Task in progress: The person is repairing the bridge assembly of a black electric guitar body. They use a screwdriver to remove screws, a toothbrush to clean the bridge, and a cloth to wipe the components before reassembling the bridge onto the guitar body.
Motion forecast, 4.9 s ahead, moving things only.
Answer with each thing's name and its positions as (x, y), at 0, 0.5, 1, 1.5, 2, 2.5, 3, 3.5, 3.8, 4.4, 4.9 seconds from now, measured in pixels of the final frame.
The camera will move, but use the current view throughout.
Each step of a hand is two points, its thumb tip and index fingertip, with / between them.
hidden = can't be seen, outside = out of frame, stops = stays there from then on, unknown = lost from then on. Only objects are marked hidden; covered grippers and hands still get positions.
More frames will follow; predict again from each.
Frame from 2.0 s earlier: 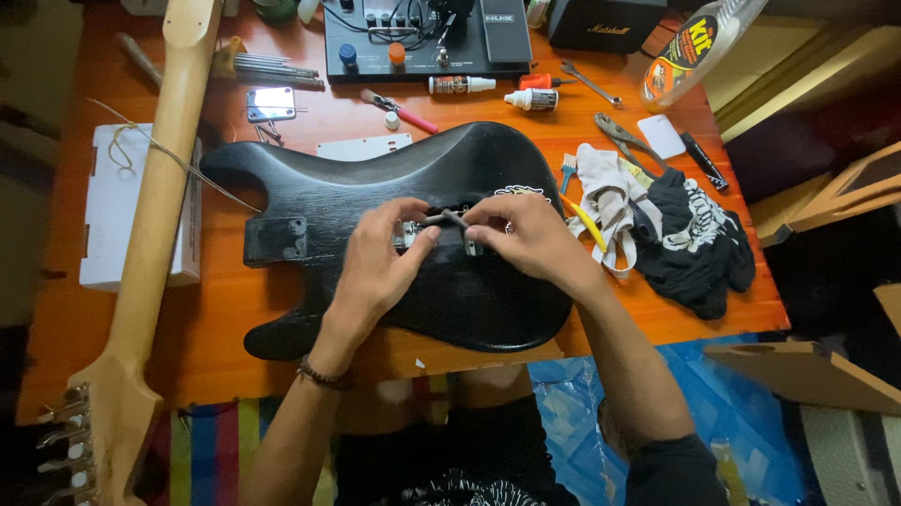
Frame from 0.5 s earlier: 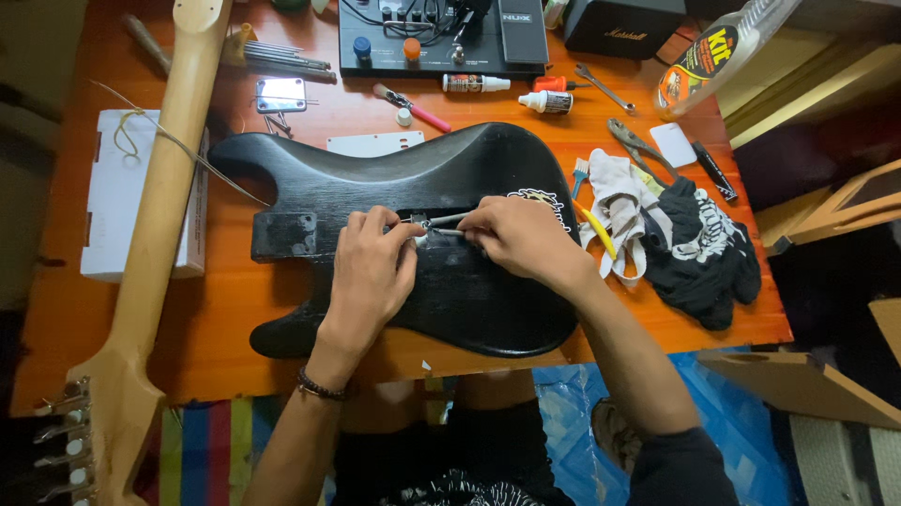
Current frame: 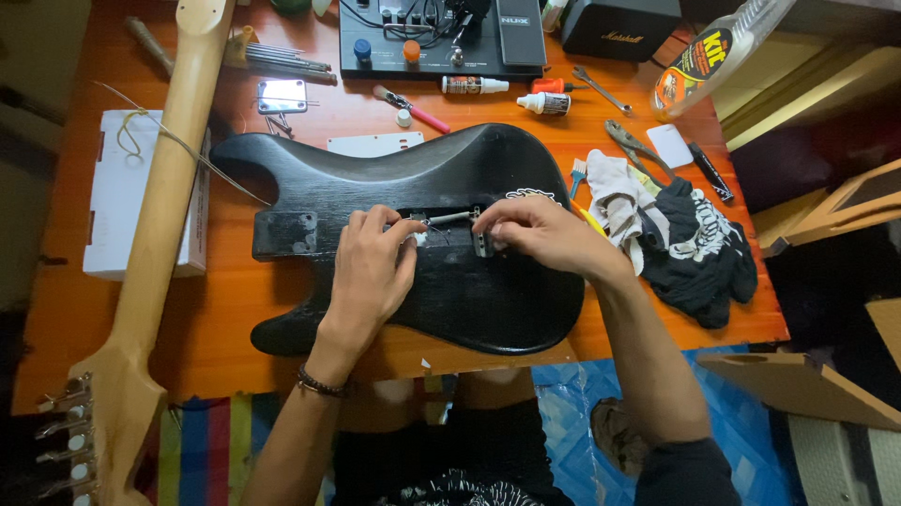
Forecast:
metal tremolo spring: (448, 218) (448, 218) (444, 219) (440, 221) (436, 226) stops
left hand: (408, 241)/(422, 233) (409, 241)/(422, 232) (411, 242)/(421, 233) (407, 240)/(419, 232) (406, 239)/(417, 232) (406, 238)/(416, 232) (411, 240)/(419, 235) (411, 240)/(419, 235) (411, 239)/(420, 236) (419, 233)/(423, 236) (423, 229)/(422, 230)
right hand: (497, 228)/(472, 230) (481, 218)/(475, 216) (464, 220)/(459, 220) (460, 222)/(453, 223) (461, 231)/(450, 236) (457, 232)/(451, 236) (452, 231)/(448, 233) (446, 235)/(438, 231) (447, 233)/(439, 231) (446, 233)/(451, 231) (445, 230)/(449, 228)

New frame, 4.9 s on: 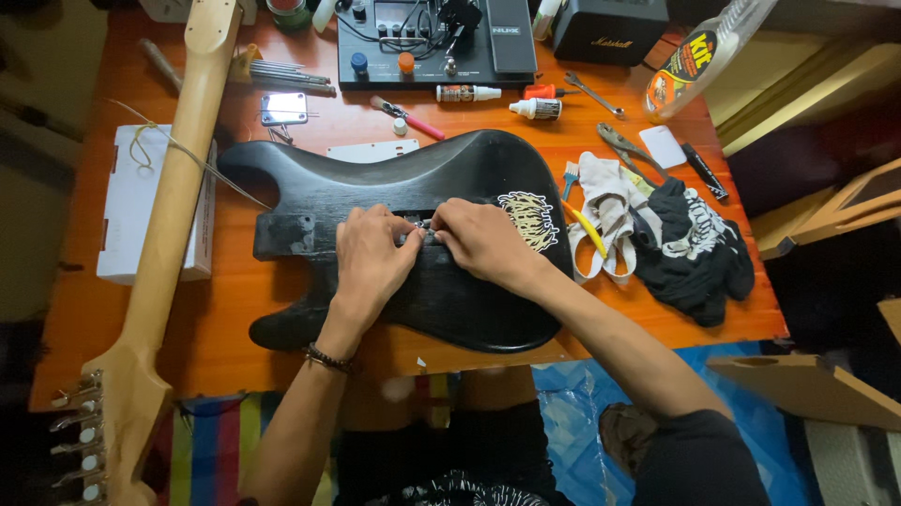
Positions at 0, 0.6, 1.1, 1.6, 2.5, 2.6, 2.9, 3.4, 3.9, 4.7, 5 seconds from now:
metal tremolo spring: (429, 232) (425, 231) (424, 230) (424, 231) (426, 230) (425, 231) (426, 234) (428, 230) (427, 231) (440, 239) (445, 241)
right hand: (438, 232)/(441, 231) (435, 231)/(439, 228) (434, 233)/(438, 228) (432, 231)/(435, 226) (433, 231)/(437, 227) (433, 231)/(437, 226) (433, 234)/(436, 228) (433, 232)/(435, 227) (434, 234)/(435, 229) (439, 229)/(432, 229) (476, 204)/(462, 206)

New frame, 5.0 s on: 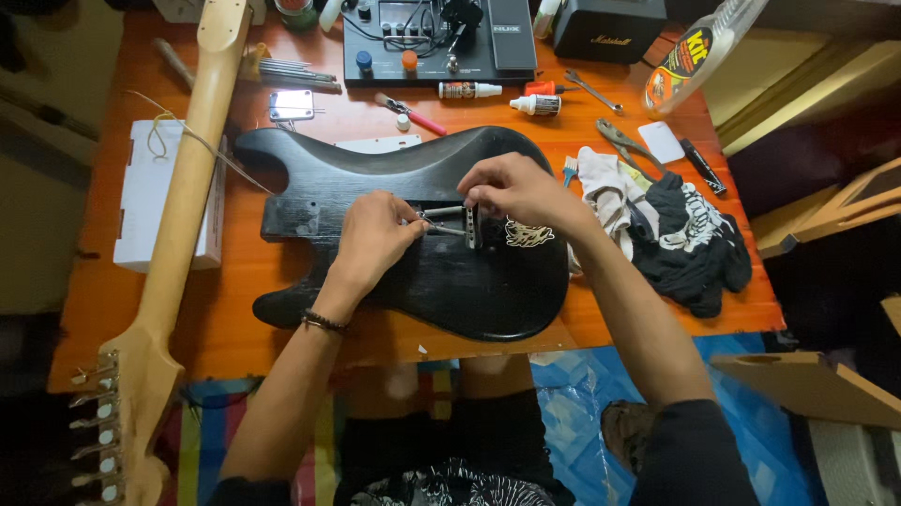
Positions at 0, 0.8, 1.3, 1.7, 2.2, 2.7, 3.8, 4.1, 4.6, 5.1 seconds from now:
right hand: (474, 194)/(461, 196) (505, 202)/(496, 194) (477, 204)/(468, 199) (448, 229)/(444, 228) stops

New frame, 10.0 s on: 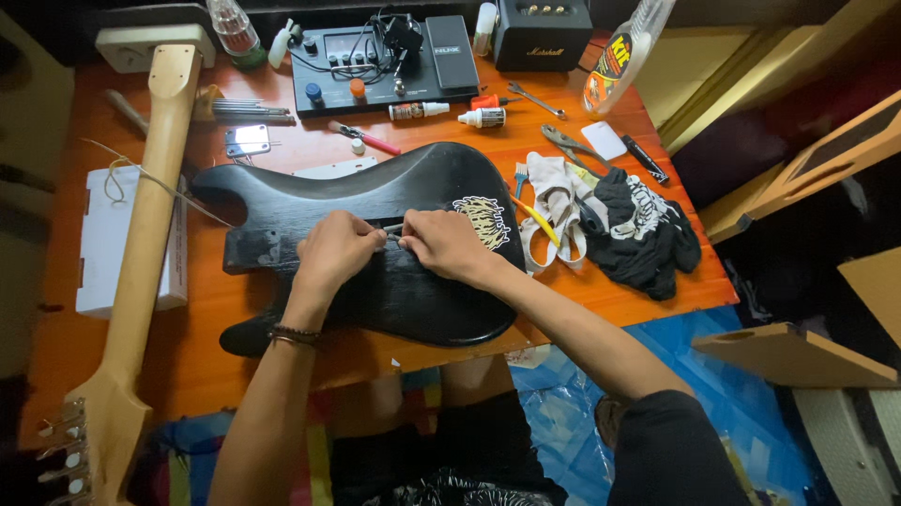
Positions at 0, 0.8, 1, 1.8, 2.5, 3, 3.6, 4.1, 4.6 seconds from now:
black-handled screwdriver: (586, 215) (586, 215) (585, 212) (583, 200) (450, 215) (451, 222) (431, 209) (399, 221) (394, 221)
left hand: (381, 233)/(380, 241) (379, 235)/(379, 237) (379, 236)/(380, 239) (381, 237)/(381, 242) (379, 236)/(379, 238) (378, 236)/(380, 242) (376, 242)/(378, 241) (365, 229)/(367, 228) (366, 235)/(370, 232)
right hand: (405, 239)/(411, 238) (419, 234)/(419, 231) (515, 197)/(513, 188) (583, 211)/(594, 202) (451, 218)/(457, 215) (454, 231)/(455, 231) (435, 238)/(435, 224) (412, 244)/(415, 229) (410, 246)/(410, 233)

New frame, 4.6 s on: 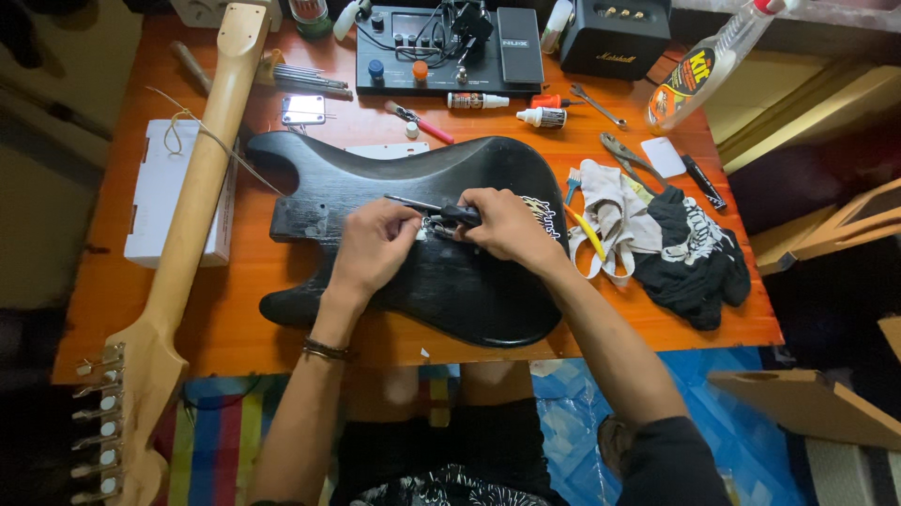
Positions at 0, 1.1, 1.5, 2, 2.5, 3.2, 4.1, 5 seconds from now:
metal tremolo spring: (443, 232) (440, 230) (443, 231) (451, 218) (458, 244) (458, 249) (445, 242) (445, 243)
black-handled screwdriver: (446, 211) (447, 206) (447, 207) (477, 189) (490, 195) (506, 238) (605, 211) (591, 225)
left hand: (418, 221)/(421, 219) (424, 230)/(428, 227) (428, 230)/(430, 226) (431, 221)/(433, 211) (439, 241)/(451, 234) (434, 246)/(444, 236) (427, 248)/(428, 238) (424, 249)/(430, 239)
right hand: (457, 239)/(459, 225) (460, 237)/(460, 223) (457, 238)/(459, 224) (487, 226)/(487, 213) (478, 240)/(487, 231) (483, 261)/(497, 252) (600, 220)/(614, 220) (587, 234)/(605, 228)

